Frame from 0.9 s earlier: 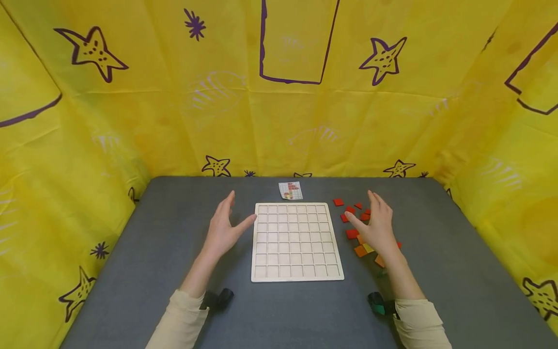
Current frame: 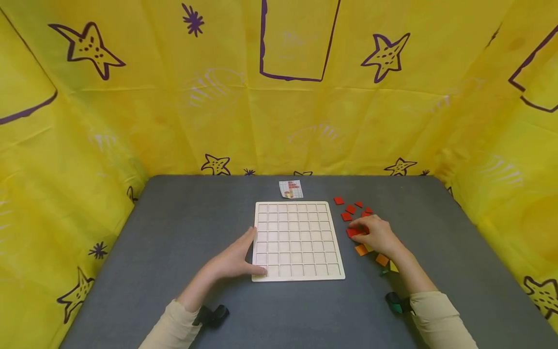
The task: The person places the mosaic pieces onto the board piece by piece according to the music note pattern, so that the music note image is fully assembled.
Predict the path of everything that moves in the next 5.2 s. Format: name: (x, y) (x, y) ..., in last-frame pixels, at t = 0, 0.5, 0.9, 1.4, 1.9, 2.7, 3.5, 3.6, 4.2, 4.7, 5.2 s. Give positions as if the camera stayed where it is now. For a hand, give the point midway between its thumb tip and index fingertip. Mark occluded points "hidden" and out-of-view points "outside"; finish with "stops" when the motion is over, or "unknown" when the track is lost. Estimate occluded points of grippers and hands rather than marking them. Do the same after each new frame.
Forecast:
red square tile: (352, 233) (343, 223) (309, 210) (292, 207) stops
red triangle tile: (368, 210) (368, 210) (368, 210) (368, 210) (368, 210) (368, 210) (371, 208) (371, 208) (345, 200) (308, 205) (301, 208)
right hand: (349, 234) (340, 225) (308, 214) (290, 211) (292, 209) (367, 205) (367, 210) (367, 210) (342, 202) (304, 208) (297, 209)

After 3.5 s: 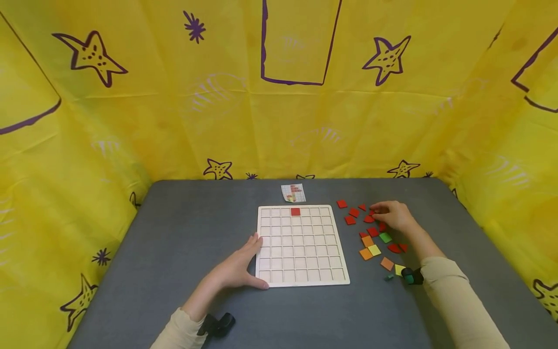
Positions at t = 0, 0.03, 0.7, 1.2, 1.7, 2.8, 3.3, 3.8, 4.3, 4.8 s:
red triangle tile: (374, 211) (374, 211) (348, 203) (311, 209) (304, 211) stops
red square tile: (350, 220) (350, 220) (350, 220) (350, 220) (350, 220) (350, 220) (350, 220) (349, 220) (338, 215) (310, 219)
right hand: (370, 213) (370, 213) (345, 205) (306, 211) (300, 212) (342, 204) (351, 220) (350, 221) (337, 217) (311, 221)

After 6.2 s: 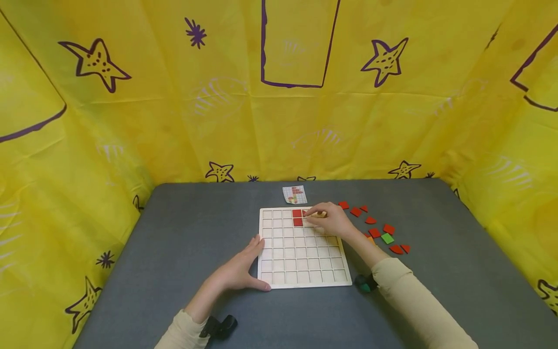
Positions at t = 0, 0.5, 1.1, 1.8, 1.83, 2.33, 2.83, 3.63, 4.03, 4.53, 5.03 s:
red square tile: (356, 211) (356, 211) (356, 211) (333, 208) (331, 208) (309, 220) stops
right hand: (304, 219) (338, 208) (355, 212) (332, 210) (330, 210) (306, 222) (304, 224) (332, 211) (354, 208) (364, 209) (364, 210)

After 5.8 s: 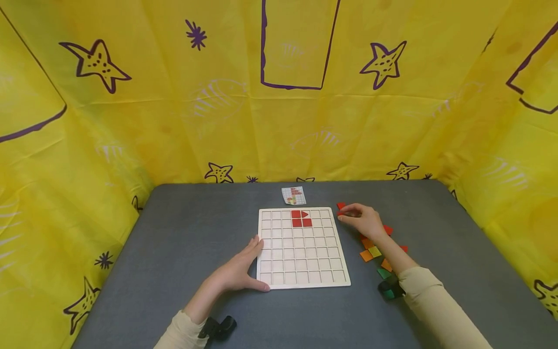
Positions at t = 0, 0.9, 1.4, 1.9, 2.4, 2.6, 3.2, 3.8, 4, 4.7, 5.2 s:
red triangle tile: (341, 213) (316, 221) stops
red square tile: (341, 206) (341, 206) (341, 206) (341, 206) (341, 206) (341, 206) (342, 206) (337, 208) (335, 208) (309, 225) (299, 232)
right hand: (338, 216) (312, 225) (311, 225) (315, 220) (335, 206) (340, 204) (340, 206) (337, 209) (334, 209) (308, 228) (297, 236)

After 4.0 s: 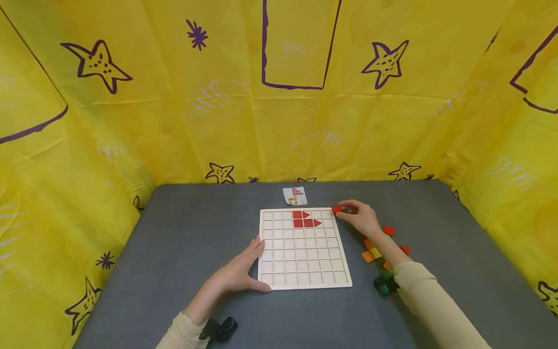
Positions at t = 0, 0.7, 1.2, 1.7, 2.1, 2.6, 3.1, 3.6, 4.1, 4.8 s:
red square tile: (337, 208) (311, 225) (300, 232) stops
red square tile: (374, 234) (374, 234) (374, 234) (374, 234) (374, 234) (375, 234) (375, 234) (374, 232) (349, 227) (313, 232)
right hand: (335, 210) (309, 229) (298, 236) (297, 236) (316, 227) (358, 229) (372, 234) (371, 233) (345, 229) (308, 235)

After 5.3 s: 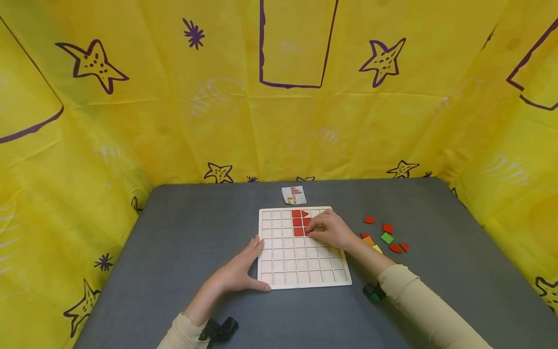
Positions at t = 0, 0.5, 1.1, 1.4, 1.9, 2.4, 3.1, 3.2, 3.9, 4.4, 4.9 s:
red square tile: (388, 229) (388, 229) (388, 229) (388, 229) (388, 227) (384, 224) (332, 229) (326, 230) (319, 231) stops
right hand: (305, 235) (316, 225) (376, 222) (389, 226) (387, 229) (384, 226) (330, 232) (325, 233) (318, 234) (337, 228) (383, 236)

